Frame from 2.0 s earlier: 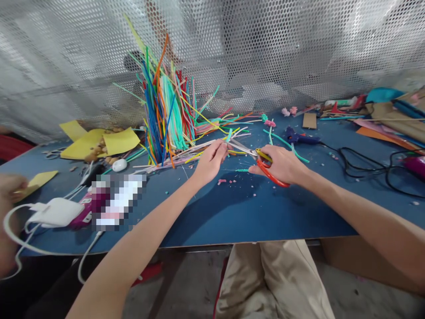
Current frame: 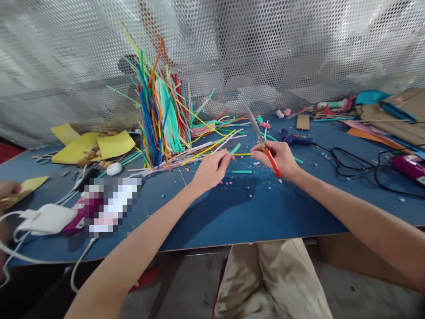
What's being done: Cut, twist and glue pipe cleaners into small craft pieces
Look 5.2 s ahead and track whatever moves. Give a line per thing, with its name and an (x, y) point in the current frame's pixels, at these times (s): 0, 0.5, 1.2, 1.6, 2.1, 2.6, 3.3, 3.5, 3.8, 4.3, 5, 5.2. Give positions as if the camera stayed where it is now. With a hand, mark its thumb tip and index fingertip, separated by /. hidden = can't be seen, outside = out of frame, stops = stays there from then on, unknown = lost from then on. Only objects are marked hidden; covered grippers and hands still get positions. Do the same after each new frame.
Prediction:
red and yellow scissors: (264, 145) (263, 145) (293, 123) (295, 123) (274, 138) (258, 149) (255, 157) (253, 158) (254, 158) (252, 159) (251, 159) (257, 148)
mint green pipe cleaner: (234, 151) (241, 160) (252, 154) (255, 142) (249, 161) (221, 152) (227, 148) (229, 144) (230, 142) (234, 145) hidden hidden
left hand: (230, 156)/(234, 160) (236, 165)/(237, 166) (244, 165)/(241, 171) (248, 148)/(246, 152) (249, 166)/(248, 172) (226, 147)/(230, 150) (232, 151)/(235, 154) (231, 150)/(233, 159) (231, 147)/(234, 157) (232, 149)/(237, 155) (231, 149)/(236, 156) (221, 143)/(224, 150)
right hand: (252, 155)/(254, 155) (248, 160)/(251, 153) (271, 135)/(277, 135) (272, 135)/(278, 136) (257, 152)/(262, 149) (253, 164)/(259, 155) (250, 175)/(257, 167) (250, 177)/(258, 167) (249, 175)/(257, 168) (247, 179)/(260, 171) (248, 171)/(259, 172) (251, 162)/(264, 164)

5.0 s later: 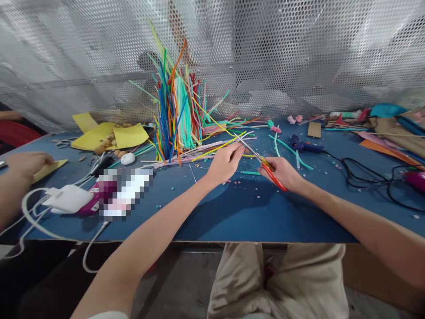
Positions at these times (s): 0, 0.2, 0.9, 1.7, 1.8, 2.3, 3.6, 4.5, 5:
red and yellow scissors: (262, 160) (269, 151) (274, 148) (271, 151) (271, 151) (268, 153) hidden (282, 144) (291, 143)
mint green pipe cleaner: hidden hidden hidden hidden hidden hidden (250, 145) (260, 156) (263, 156)
left hand: (246, 148)/(249, 156) (235, 142)/(237, 149) (199, 138)/(195, 136) (192, 142)/(186, 135) (191, 141)/(186, 136) (196, 147)/(194, 144) (252, 148)/(247, 150) (256, 163)/(256, 158) (262, 162)/(266, 160)
right hand: (258, 172)/(270, 174) (263, 163)/(275, 166) (268, 157)/(278, 161) (267, 160)/(273, 160) stops

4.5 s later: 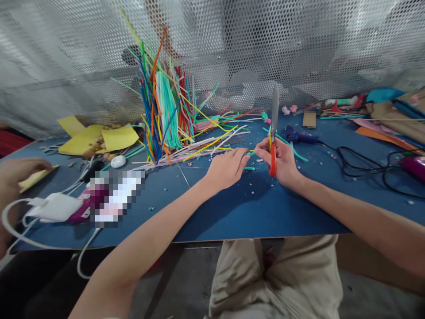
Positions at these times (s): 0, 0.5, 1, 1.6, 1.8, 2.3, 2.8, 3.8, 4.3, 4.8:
red and yellow scissors: (273, 137) (281, 136) (273, 140) (300, 121) (296, 120) (282, 132) (258, 149) (312, 113) (271, 137) (275, 135)
mint green pipe cleaner: (251, 152) (254, 151) (253, 153) (256, 140) (253, 137) (247, 142) (238, 151) (264, 138) stops
left hand: (248, 159)/(248, 154) (252, 158)/(258, 155) (254, 158)/(254, 165) (243, 146)/(244, 152) (237, 141)/(238, 142) (231, 139)/(236, 141) (232, 137)/(238, 135) (249, 154)/(252, 159) (251, 155)/(252, 161) (254, 157)/(255, 155)
right hand: (256, 152)/(260, 151) (258, 152)/(265, 147) (256, 154)/(261, 149) (277, 132)/(283, 131) (276, 132)/(282, 131) (264, 142)/(270, 141) (246, 164)/(251, 159) (284, 125)/(289, 124) (256, 152)/(259, 148) (257, 149)/(263, 148)

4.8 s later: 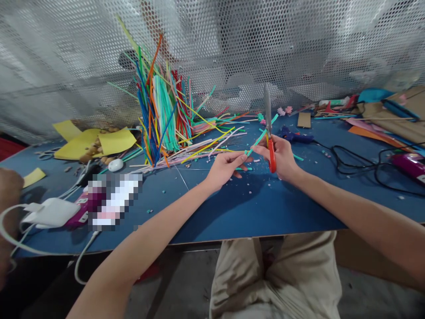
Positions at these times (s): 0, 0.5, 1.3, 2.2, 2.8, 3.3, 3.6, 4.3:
red and yellow scissors: (270, 136) (264, 141) (261, 143) (261, 146) (257, 146) (262, 142) (261, 142) (266, 137)
mint green pipe cleaner: (260, 138) (257, 140) (255, 140) (253, 142) (250, 144) (256, 140) (255, 141) (240, 128)
left hand: (250, 157)/(252, 156) (249, 161)/(253, 161) (251, 160)/(251, 164) (252, 163)/(247, 162) (253, 168)/(246, 155) (251, 158)/(250, 163) (251, 161)/(252, 164) (241, 149)/(242, 151)
right hand: (253, 149)/(259, 148) (250, 155)/(255, 150) (250, 157)/(254, 155) (249, 159)/(253, 158) (246, 163)/(250, 158) (248, 158)/(259, 155) (247, 157)/(260, 156) (254, 150)/(262, 149)

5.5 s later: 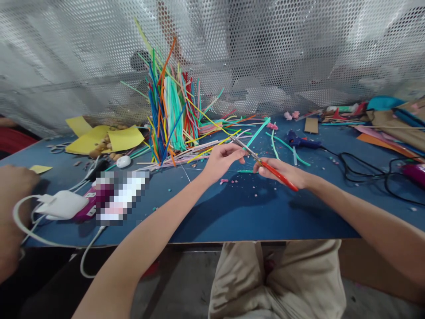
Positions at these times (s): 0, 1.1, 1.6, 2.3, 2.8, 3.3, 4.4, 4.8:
red and yellow scissors: (259, 160) (279, 135) (264, 138) (270, 137) stops
mint green pipe cleaner: (257, 134) hidden hidden (253, 127) (260, 140) (256, 141) (256, 143) (255, 145)
left hand: (246, 152)/(247, 156) (231, 139)/(232, 141) (231, 139)/(232, 143) (237, 145)/(238, 148) (249, 154)/(250, 157) (251, 157)/(250, 159) (253, 166)/(249, 151) (254, 168)/(251, 155)
right hand: (255, 175)/(264, 177) (272, 145)/(280, 147) (267, 141)/(271, 138) (261, 137)/(257, 135) (251, 153)/(254, 153) (251, 154)/(251, 154) (251, 155)/(254, 160) (250, 157)/(251, 161)

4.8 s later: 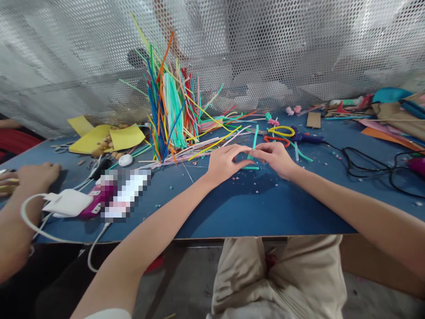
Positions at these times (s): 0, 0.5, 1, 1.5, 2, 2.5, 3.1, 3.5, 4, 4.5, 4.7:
red and yellow scissors: (269, 133) (269, 133) (269, 133) (269, 133) (269, 133) (269, 133) (269, 133) (269, 134) (268, 138) (270, 133) (269, 116)
mint green pipe cleaner: (255, 141) (252, 143) (249, 144) (253, 143) (258, 145) (258, 153) (250, 143) (242, 139) (238, 137) (236, 132) (233, 132)
left hand: (254, 164)/(251, 151) (256, 168)/(251, 156) (254, 167)/(246, 158) (258, 163)/(254, 161) (255, 163)/(250, 167) (255, 163)/(255, 154) (251, 156)/(250, 157) (247, 150)/(247, 149) (243, 148)/(244, 147) (242, 146)/(242, 147) (241, 145)/(241, 147)
right hand: (251, 153)/(251, 157) (252, 157)/(255, 161) (250, 160)/(251, 162) (250, 157)/(251, 157) (253, 158)/(253, 159) (252, 159)/(250, 160) (266, 140)/(264, 128) (266, 145)/(268, 133) (274, 145)/(275, 141) (275, 142)/(274, 137) (278, 132)/(279, 123)

